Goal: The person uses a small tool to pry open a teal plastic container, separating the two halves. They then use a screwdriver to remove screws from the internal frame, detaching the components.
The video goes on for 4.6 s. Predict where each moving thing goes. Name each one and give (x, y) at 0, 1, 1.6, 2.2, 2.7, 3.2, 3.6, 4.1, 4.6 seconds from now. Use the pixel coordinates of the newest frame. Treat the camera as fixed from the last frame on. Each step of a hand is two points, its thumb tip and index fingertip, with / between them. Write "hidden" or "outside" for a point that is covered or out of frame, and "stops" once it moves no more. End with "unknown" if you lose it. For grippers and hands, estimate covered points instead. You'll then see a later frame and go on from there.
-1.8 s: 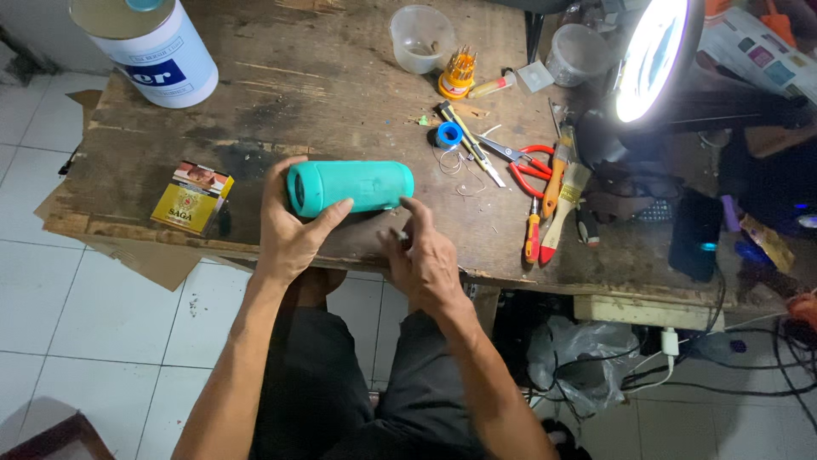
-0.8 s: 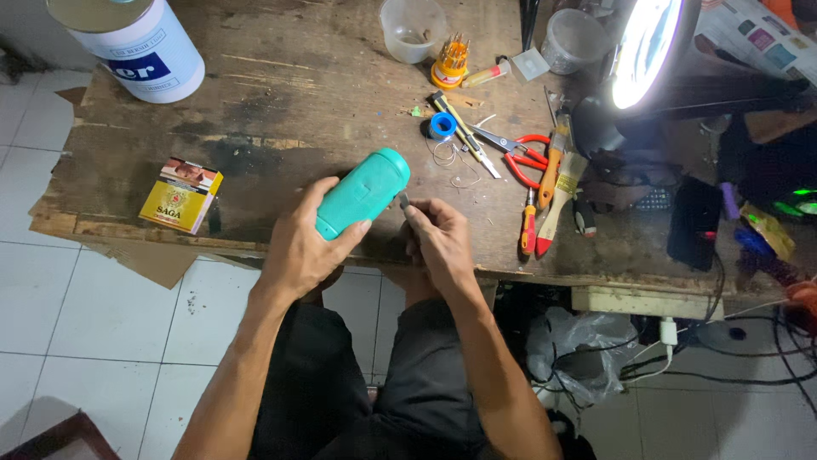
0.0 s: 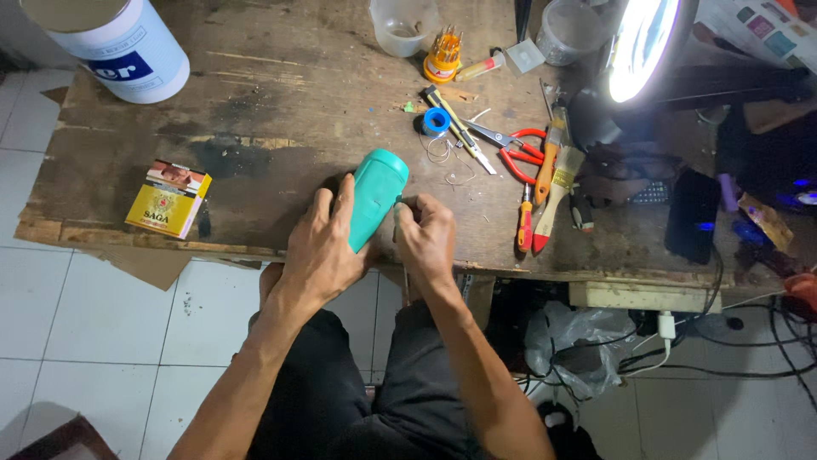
teal JBL speaker: (371, 199) (363, 195) (376, 211) (369, 214) (368, 201) (375, 194) (374, 194) (360, 184) (341, 216)
small metal pry tool: (400, 230) (412, 239) hidden hidden (449, 212) (446, 206) (445, 207) (438, 213) (393, 207)
left hand: (368, 244)/(350, 179) (368, 230)/(335, 175) (367, 242)/(370, 173) (336, 243)/(362, 188) (346, 234)/(316, 159) (357, 228)/(315, 157) (351, 226)/(309, 154) (341, 203)/(321, 161) (322, 164)/(351, 157)
right hand: (404, 207)/(398, 208) (406, 194)/(401, 195) (373, 244)/(406, 174) (398, 236)/(418, 184) (418, 219)/(424, 183) (437, 199)/(422, 187) (434, 201)/(421, 189) (415, 218)/(413, 193) (406, 216)/(391, 203)

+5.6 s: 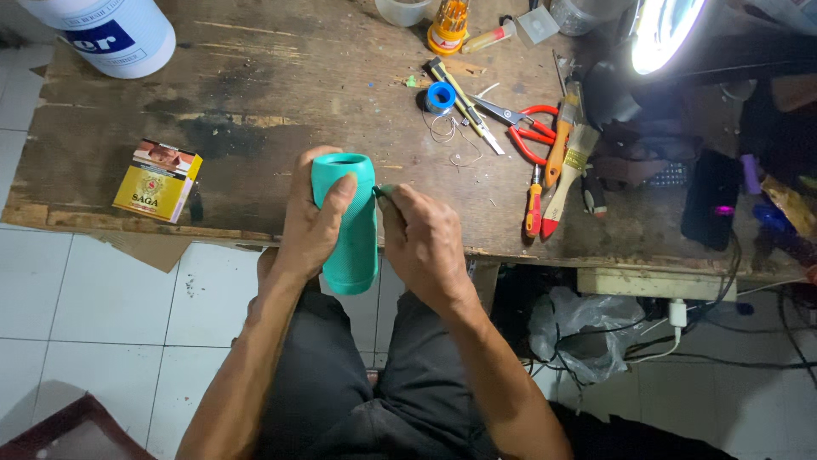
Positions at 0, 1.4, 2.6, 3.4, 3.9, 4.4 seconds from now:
teal JBL speaker: (347, 222) (348, 236) (346, 222) (338, 204) (341, 206) (347, 199)
small metal pry tool: (380, 194) (387, 214) (381, 211) (376, 216) (375, 221) (404, 198)
left hand: (346, 180)/(339, 152) (352, 184)/(375, 163) (344, 158)/(365, 139) (321, 154)/(327, 126) (345, 162)/(345, 133) (321, 139)/(335, 122)
right hand: (391, 201)/(379, 208) (387, 212)/(389, 229) (384, 212)/(383, 226) (380, 223)/(374, 224) (377, 222)/(373, 228) (370, 212)/(376, 203)

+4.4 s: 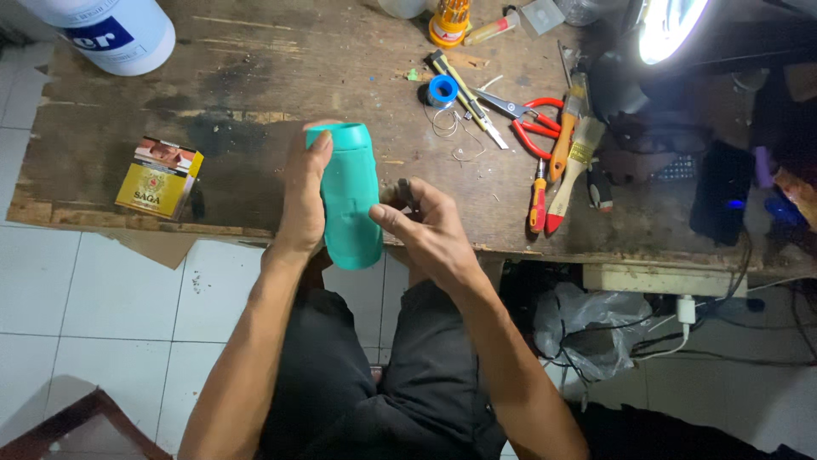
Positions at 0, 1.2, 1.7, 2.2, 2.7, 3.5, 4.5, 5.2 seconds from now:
teal JBL speaker: (347, 195) (366, 183) (375, 183) (375, 182) (377, 182) (341, 146) (373, 146) (382, 150)
small metal pry tool: (405, 194) (419, 158) (436, 157) (443, 160) (447, 157) (425, 193) (427, 168) (421, 202)
left hand: (320, 135)/(335, 117) (340, 132)/(344, 99) (367, 134)/(360, 97) (365, 130)/(364, 98) (377, 131)/(384, 107) (276, 126)/(281, 101) (383, 176)/(374, 102) (398, 170)/(375, 125)
right hand: (370, 209)/(377, 199) (367, 181)/(403, 129) (386, 166)/(416, 142) (397, 167)/(416, 144) (400, 169)/(418, 153) (382, 190)/(396, 172) (429, 173)/(426, 155) (418, 167)/(409, 170)

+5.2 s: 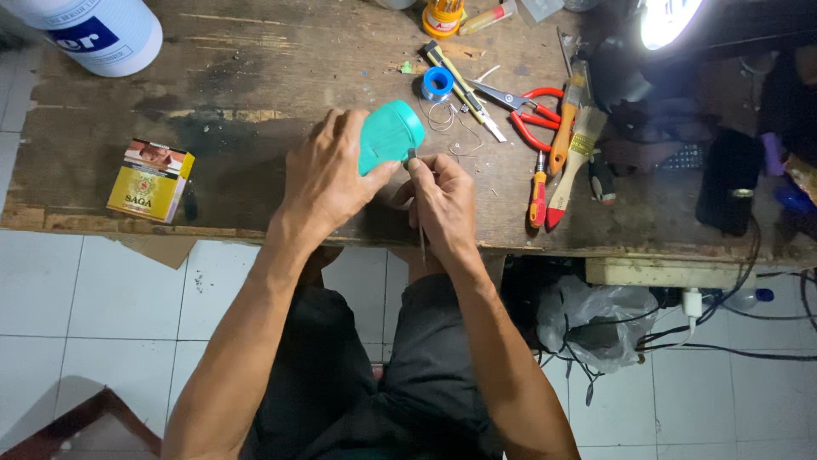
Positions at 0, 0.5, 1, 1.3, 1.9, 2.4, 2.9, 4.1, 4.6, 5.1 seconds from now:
small metal pry tool: (417, 198) (416, 157) (417, 152) (417, 154) (414, 200) (412, 166) (417, 206) (418, 152) (413, 145) (415, 144)

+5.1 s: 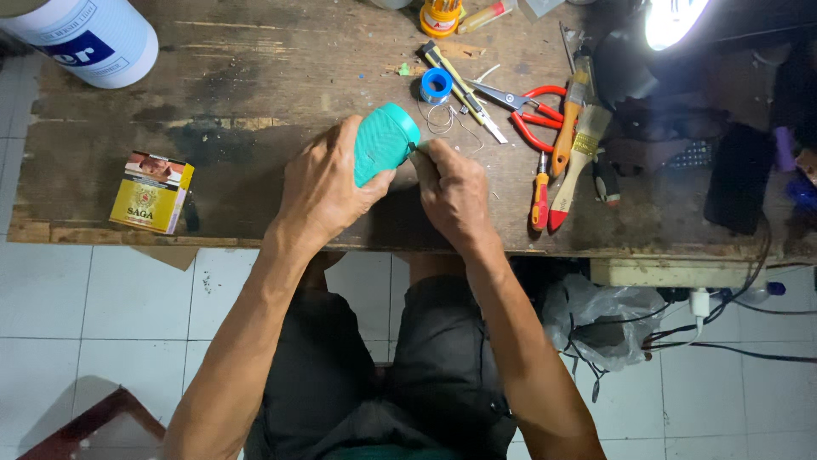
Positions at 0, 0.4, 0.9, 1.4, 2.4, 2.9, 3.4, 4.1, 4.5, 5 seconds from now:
teal JBL speaker: (374, 149) (376, 150) (381, 148) (379, 146) (353, 148) (335, 129) (329, 149) (358, 145) (368, 146) (366, 148)
small metal pry tool: (414, 149) (414, 149) (416, 156) (411, 148) (416, 155) (388, 173) (386, 201) (407, 186) (413, 178) (420, 183)
left hand: (389, 177)/(361, 122) (389, 175)/(366, 119) (394, 162)/(375, 113) (395, 166)/(373, 112) (380, 136)/(335, 101) (356, 119)/(282, 54) (338, 146)/(288, 99) (370, 139)/(349, 79) (387, 150)/(370, 89) (384, 151)/(369, 89)
right hand: (417, 155)/(415, 161) (415, 152)/(412, 159) (417, 159)/(416, 165) (413, 154)/(413, 159) (412, 167)/(411, 153) (393, 182)/(388, 173) (343, 215)/(389, 163) (378, 205)/(399, 152) (371, 187)/(403, 132) (371, 191)/(399, 141)

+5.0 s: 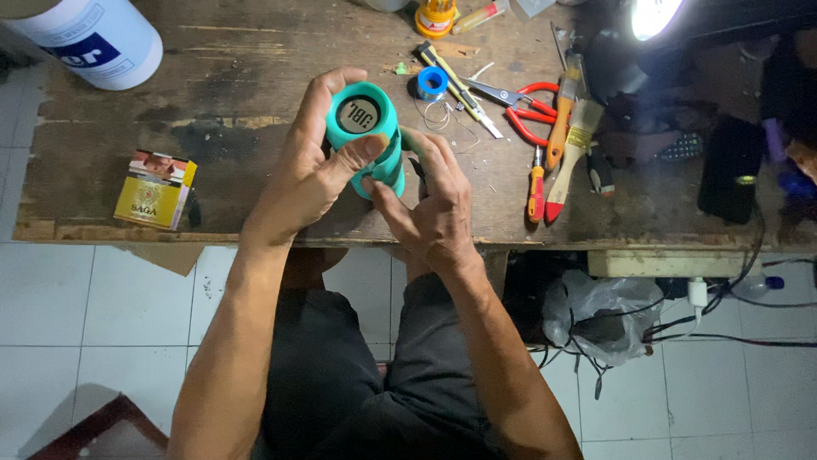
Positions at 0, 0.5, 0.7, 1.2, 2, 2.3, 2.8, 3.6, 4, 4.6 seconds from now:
teal JBL speaker: (365, 138) (368, 141) (368, 141) (360, 142) (355, 147) (354, 152) (359, 153) (354, 155) (358, 162) (344, 143)
small metal pry tool: (419, 172) (418, 155) (415, 148) (418, 152) (392, 161) (387, 162) (389, 165) (386, 175) (391, 181) (383, 175)
left hand: (382, 138)/(367, 80) (388, 146)/(377, 90) (383, 144)/(380, 91) (358, 130)/(359, 71) (361, 139)/(363, 95) (358, 148)/(362, 104) (366, 152)/(365, 106) (374, 139)/(364, 111) (380, 155)/(370, 126) (356, 117)/(344, 92)
right hand: (370, 181)/(397, 132) (364, 181)/(405, 139) (365, 185)/(406, 140) (420, 165)/(405, 149) (400, 178)/(391, 159) (391, 187)/(389, 159) (395, 203)/(390, 175) (386, 193)/(384, 175) (398, 196)/(392, 187) (393, 185)/(387, 175)

